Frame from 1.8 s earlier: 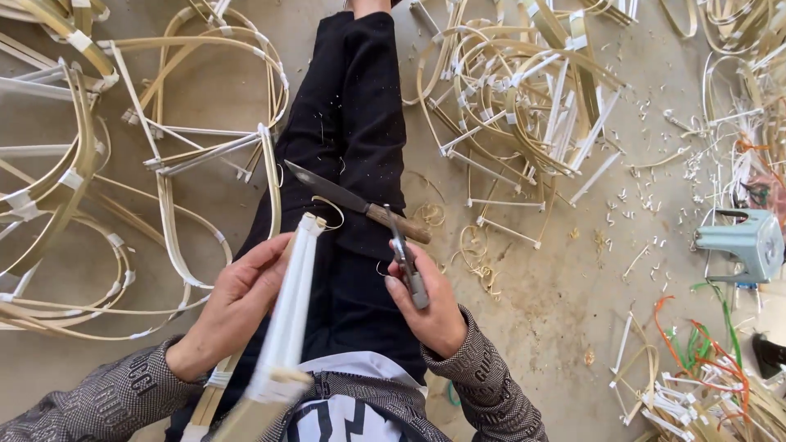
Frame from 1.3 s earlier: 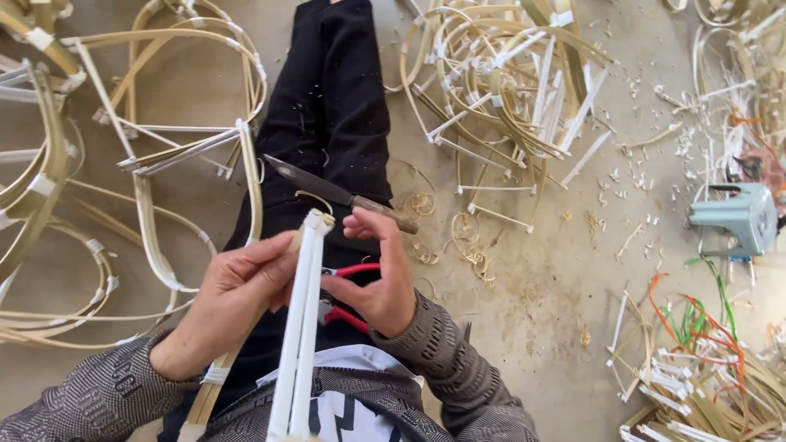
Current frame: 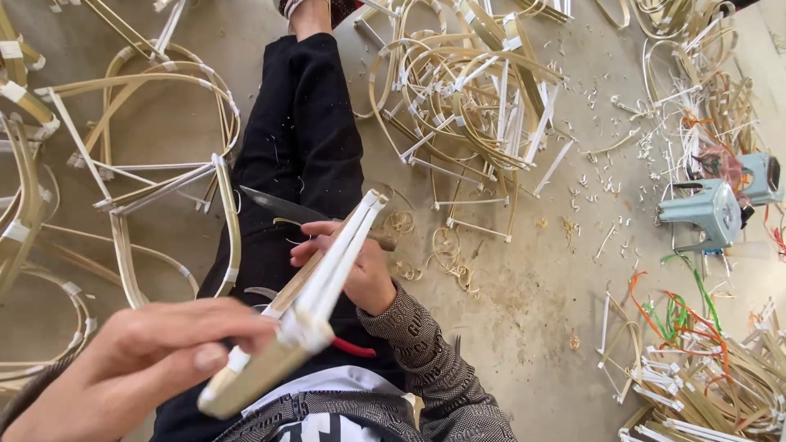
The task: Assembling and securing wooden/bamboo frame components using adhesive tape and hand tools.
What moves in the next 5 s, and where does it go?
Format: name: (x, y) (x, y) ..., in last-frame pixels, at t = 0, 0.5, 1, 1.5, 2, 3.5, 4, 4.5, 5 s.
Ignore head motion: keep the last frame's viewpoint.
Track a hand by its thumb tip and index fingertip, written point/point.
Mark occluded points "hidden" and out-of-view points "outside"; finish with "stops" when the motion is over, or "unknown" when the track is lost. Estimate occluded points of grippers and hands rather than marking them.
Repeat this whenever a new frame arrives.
D-shaped bamboo frame with white crossbar: (301, 307) (268, 353) (264, 368) (264, 372) (268, 381) (232, 262) (357, 217) (378, 238) (331, 160)
red-handled pruning shears: (313, 322) (325, 292) (354, 262) (368, 262) (314, 295) (298, 314) stops
left hand: (219, 332)/(252, 295) (282, 255)/(296, 229) (261, 290)/(280, 263) (260, 293)/(276, 271) (266, 300)/(283, 275) (127, 258)/(120, 211) (269, 328)/(289, 318) (285, 357)/(300, 345) (220, 238)/(229, 197)
right hand: (322, 244)/(307, 227) (283, 336)/(281, 289) (357, 294)/(351, 243) (352, 281)/(355, 234) (338, 322)/(316, 257) (310, 289)/(300, 264) (367, 218)/(347, 215) (356, 228)/(337, 212) (383, 253)/(378, 221)

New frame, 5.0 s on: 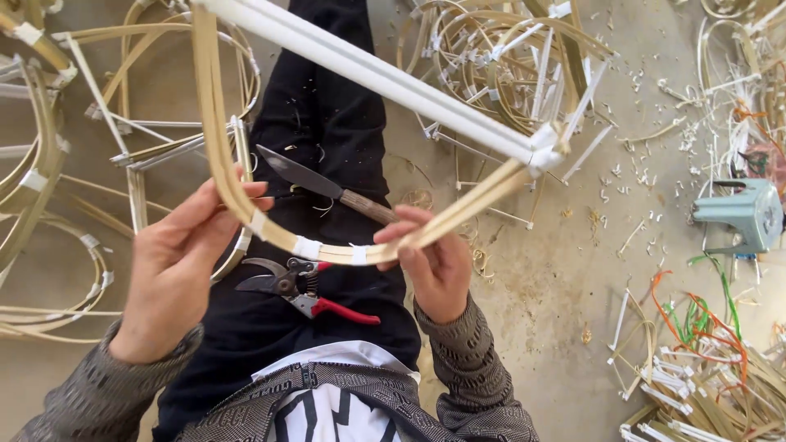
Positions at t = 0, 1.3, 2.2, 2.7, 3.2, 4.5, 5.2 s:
D-shaped bamboo frame with white crossbar: (356, 141) (360, 383) (171, 176) (161, 221) (303, 251) (351, 345) (377, 337)
wooden-handled knife: (334, 192) (334, 192) (334, 192) (322, 159) (388, 329) (320, 350) (306, 358)
left hand: (237, 220)/(247, 177) (291, 304)/(297, 309) (193, 273)/(208, 248) (197, 279)/(212, 245) (251, 262)/(277, 237) (262, 295)/(290, 292) (259, 298)/(283, 289)
right hand: (405, 244)/(401, 208) (394, 318)/(366, 321) (298, 213)/(303, 192) (334, 177)/(331, 168) (361, 288)/(341, 259) (309, 335)/(301, 311) (299, 338)/(288, 302)

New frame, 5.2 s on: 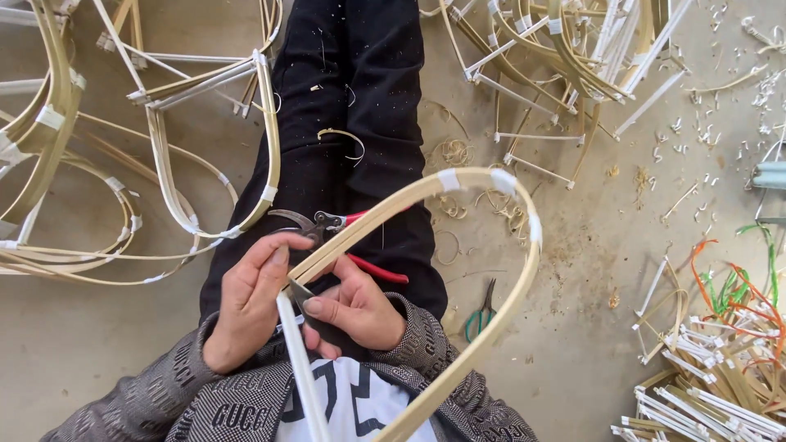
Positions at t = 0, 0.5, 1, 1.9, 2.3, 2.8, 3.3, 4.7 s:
D-shaped bamboo frame with white crossbar: (399, 307) (345, 288) (374, 299) (396, 297) (398, 290) (379, 332) (391, 325) (352, 355)
wooden-handled knife: (325, 322) (302, 306) (343, 312) (371, 314) (357, 316) (353, 309) (327, 332) (334, 325)
left hand: (279, 254)/(304, 247) (259, 259)/(285, 254) (262, 268)/(285, 256) (277, 264)/(298, 248) (297, 275)/(322, 245) (267, 304)/(303, 281) (276, 306)/(303, 282) (243, 353)/(275, 328)
right hand: (319, 300)/(309, 260) (314, 302)/(304, 272) (338, 282)/(325, 254) (353, 279)/(337, 259) (336, 292)/(333, 262) (335, 298)/(328, 277) (310, 329)/(302, 286) (323, 318)/(315, 301)

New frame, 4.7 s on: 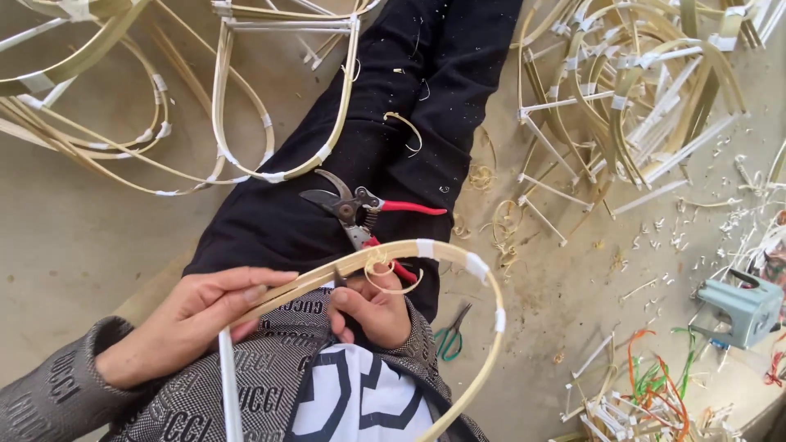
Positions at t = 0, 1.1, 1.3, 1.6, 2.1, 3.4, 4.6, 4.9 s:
D-shaped bamboo frame with white crossbar: (362, 338) (333, 330) (320, 332) (305, 322) (309, 177) (376, 293) (358, 344) (345, 336)
wooden-handled knife: (346, 301) (357, 292) (366, 307) (366, 280) (414, 248) (444, 295) (387, 310) (404, 300)
left hand: (259, 294)/(294, 281) (301, 291)/(330, 275) (283, 305)/(311, 289) (293, 289)/(312, 280) (343, 256)/(364, 262) (375, 201)/(404, 196) (368, 272)/(396, 257) (347, 278)/(380, 260)
right hand: (343, 290)/(339, 270) (347, 276)/(342, 275) (362, 278)/(354, 276) (353, 290)/(372, 258) (402, 251)/(422, 208) (457, 234)/(440, 200) (386, 277)/(393, 247) (402, 267)/(389, 250)

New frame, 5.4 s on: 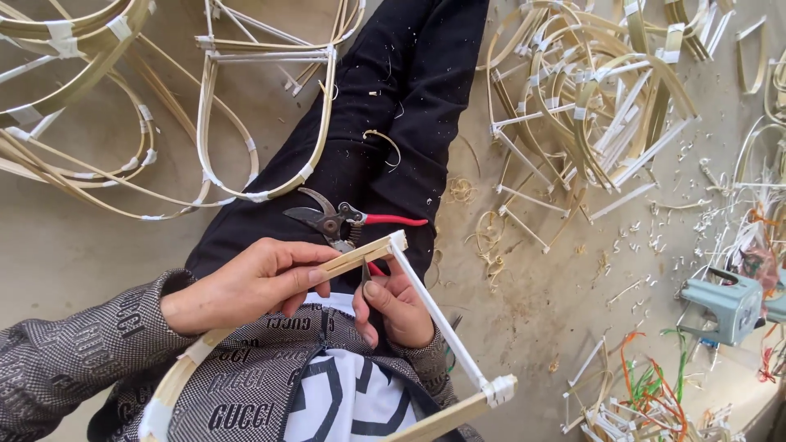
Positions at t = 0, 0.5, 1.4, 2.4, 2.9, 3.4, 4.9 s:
D-shaped bamboo frame with white crossbar: (325, 350) (307, 358) (297, 376) (293, 374) (315, 346) (244, 192) (280, 329)
wooden-handled knife: (372, 313) (366, 316) (355, 325) (357, 324) (361, 300) (388, 258) (365, 291)
left hand: (323, 275)/(351, 256) (302, 288)/(334, 267) (285, 308)/(321, 289) (278, 315)/(311, 294) (306, 282)/(329, 273) (325, 249)/(346, 254) (256, 277)/(269, 287)
right hand: (372, 284)/(375, 235) (363, 294)/(348, 269) (344, 306)/(336, 286) (352, 305)/(339, 291) (345, 313)/(373, 268) (385, 258)/(401, 225) (358, 274)/(351, 262)

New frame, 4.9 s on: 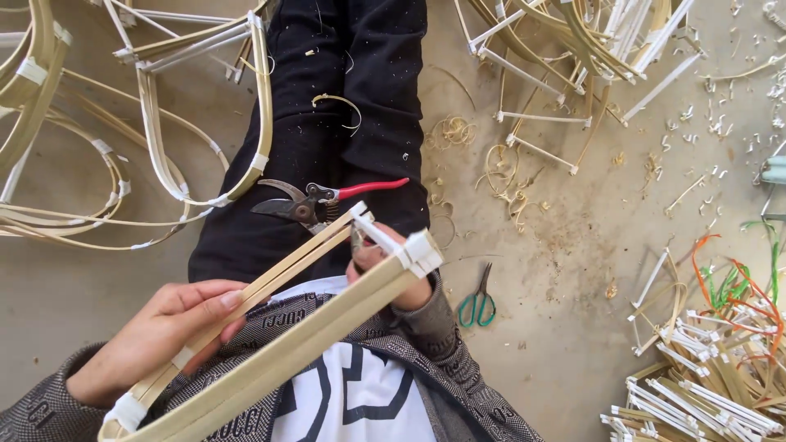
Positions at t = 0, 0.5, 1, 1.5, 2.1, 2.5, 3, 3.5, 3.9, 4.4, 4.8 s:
D-shaped bamboo frame with white crossbar: (282, 331) (365, 332) (378, 326) (365, 331) (330, 126) (396, 191) (414, 218) (335, 123) outside hidden hidden
wooden-handled knife: (375, 264) (336, 304) (338, 308) (348, 309) (392, 271) (395, 276) (396, 267) (371, 284) stops
D-shaped bamboo frame with white crossbar: (203, 108) (203, 108) (203, 108) (203, 108) hidden hidden hidden hidden (187, 122) (332, 124) (323, 179)
left hand: (239, 290)/(262, 293) (268, 287)/(297, 284) (273, 285)/(301, 284) (267, 285)/(298, 284) (254, 249)/(244, 187) (291, 304)/(285, 241) (302, 331)/(299, 279) (185, 251)/(185, 181) (251, 198)/(242, 167) (173, 287)/(194, 266) (196, 309)/(226, 238)
right hand: (348, 255)/(340, 244) (319, 291)/(307, 261) (320, 298)/(311, 246) (339, 284)/(332, 231) (375, 215)/(362, 176) (376, 214)/(364, 167) (369, 209)/(363, 163) (331, 242)/(317, 186) (589, 117)/(550, 79) (356, 153)/(340, 117) (365, 139)/(359, 116)

